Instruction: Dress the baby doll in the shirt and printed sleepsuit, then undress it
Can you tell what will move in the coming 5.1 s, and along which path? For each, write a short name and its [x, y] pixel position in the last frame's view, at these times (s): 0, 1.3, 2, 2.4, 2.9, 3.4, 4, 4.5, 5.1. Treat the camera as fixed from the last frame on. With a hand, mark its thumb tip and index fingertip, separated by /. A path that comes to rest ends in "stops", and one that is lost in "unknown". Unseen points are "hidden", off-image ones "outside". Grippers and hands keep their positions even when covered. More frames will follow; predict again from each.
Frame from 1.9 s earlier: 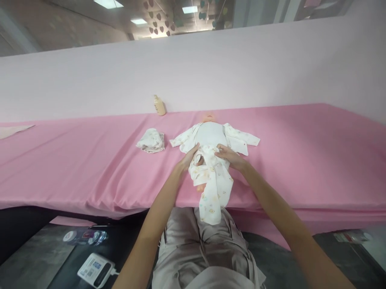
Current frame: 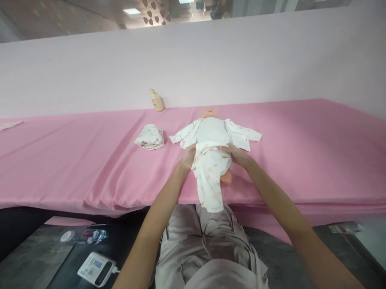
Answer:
white printed sleepsuit pants: [210, 170] [217, 165] [216, 163] stops
left hand: [201, 146]/[210, 147] [212, 154]/[215, 147] [212, 158]/[214, 146] [213, 152]/[215, 146] [212, 158]/[216, 146] [213, 154]/[214, 143] [213, 164]/[219, 149] [213, 157]/[217, 150] [213, 161]/[217, 149]
right hand: [218, 150]/[215, 150] [217, 150]/[214, 147] [217, 150]/[215, 146] [218, 145]/[214, 144] [220, 158]/[214, 149] [223, 162]/[214, 149] [222, 156]/[216, 150] unknown

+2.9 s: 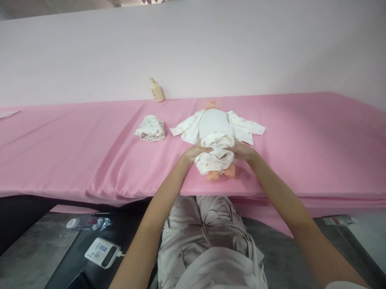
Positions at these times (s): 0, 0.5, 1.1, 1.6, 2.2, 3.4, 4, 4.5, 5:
white printed sleepsuit pants: [215, 155] [215, 154] [215, 154] [216, 156] [215, 156] [212, 152] [217, 163] [219, 156] [214, 159]
left hand: [215, 151]/[219, 139] [215, 147]/[216, 135] [215, 157]/[221, 142] [215, 150]/[219, 143] [215, 154]/[219, 142] [212, 151]/[212, 144] [217, 162]/[222, 159] [213, 148]/[213, 145] [220, 157]/[225, 154]

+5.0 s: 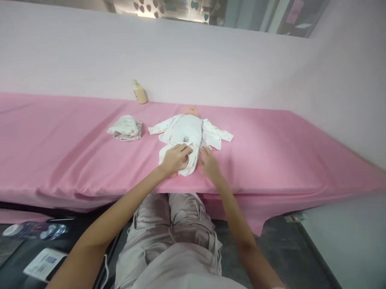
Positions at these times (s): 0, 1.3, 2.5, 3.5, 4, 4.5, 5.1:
left hand: [187, 157]/[192, 154] [187, 158]/[192, 154] [187, 160]/[191, 157] [182, 166]/[187, 166] [184, 167]/[188, 165] [190, 169]/[196, 166] [174, 140]/[178, 141]

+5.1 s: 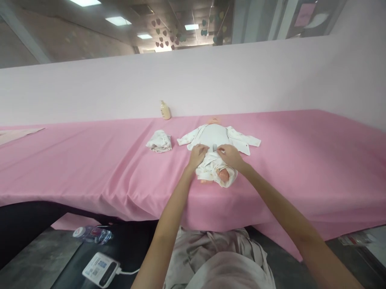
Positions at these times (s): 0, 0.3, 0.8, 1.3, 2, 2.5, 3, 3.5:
left hand: [205, 149]/[209, 150] [206, 154]/[209, 155] [202, 154]/[204, 155] [207, 159]/[205, 163] [203, 157]/[201, 161] [203, 154]/[197, 157] [200, 140]/[202, 145] [202, 141]/[200, 146]
right hand: [218, 153]/[216, 155] [213, 162]/[212, 160] [215, 165]/[221, 166] [221, 160]/[215, 161] [223, 153]/[217, 151] [228, 154]/[226, 152] [229, 141]/[233, 147] [227, 140]/[223, 144]

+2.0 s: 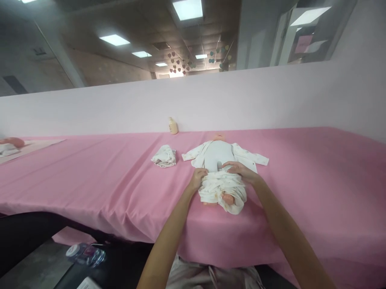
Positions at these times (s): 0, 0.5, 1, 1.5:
white printed sleepsuit pants: [222, 188] [221, 185] [222, 180] [219, 180]
left hand: [207, 174]/[204, 178] [207, 170]/[201, 173] [205, 155]/[206, 161] [206, 157]/[204, 162]
right hand: [227, 171]/[222, 168] [233, 172]/[232, 169] [235, 157]/[239, 164] [232, 157]/[228, 160]

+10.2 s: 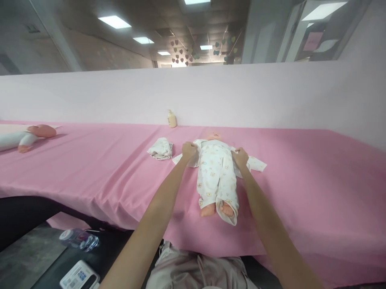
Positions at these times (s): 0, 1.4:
left hand: [196, 147]/[197, 147] [225, 165]/[227, 158]

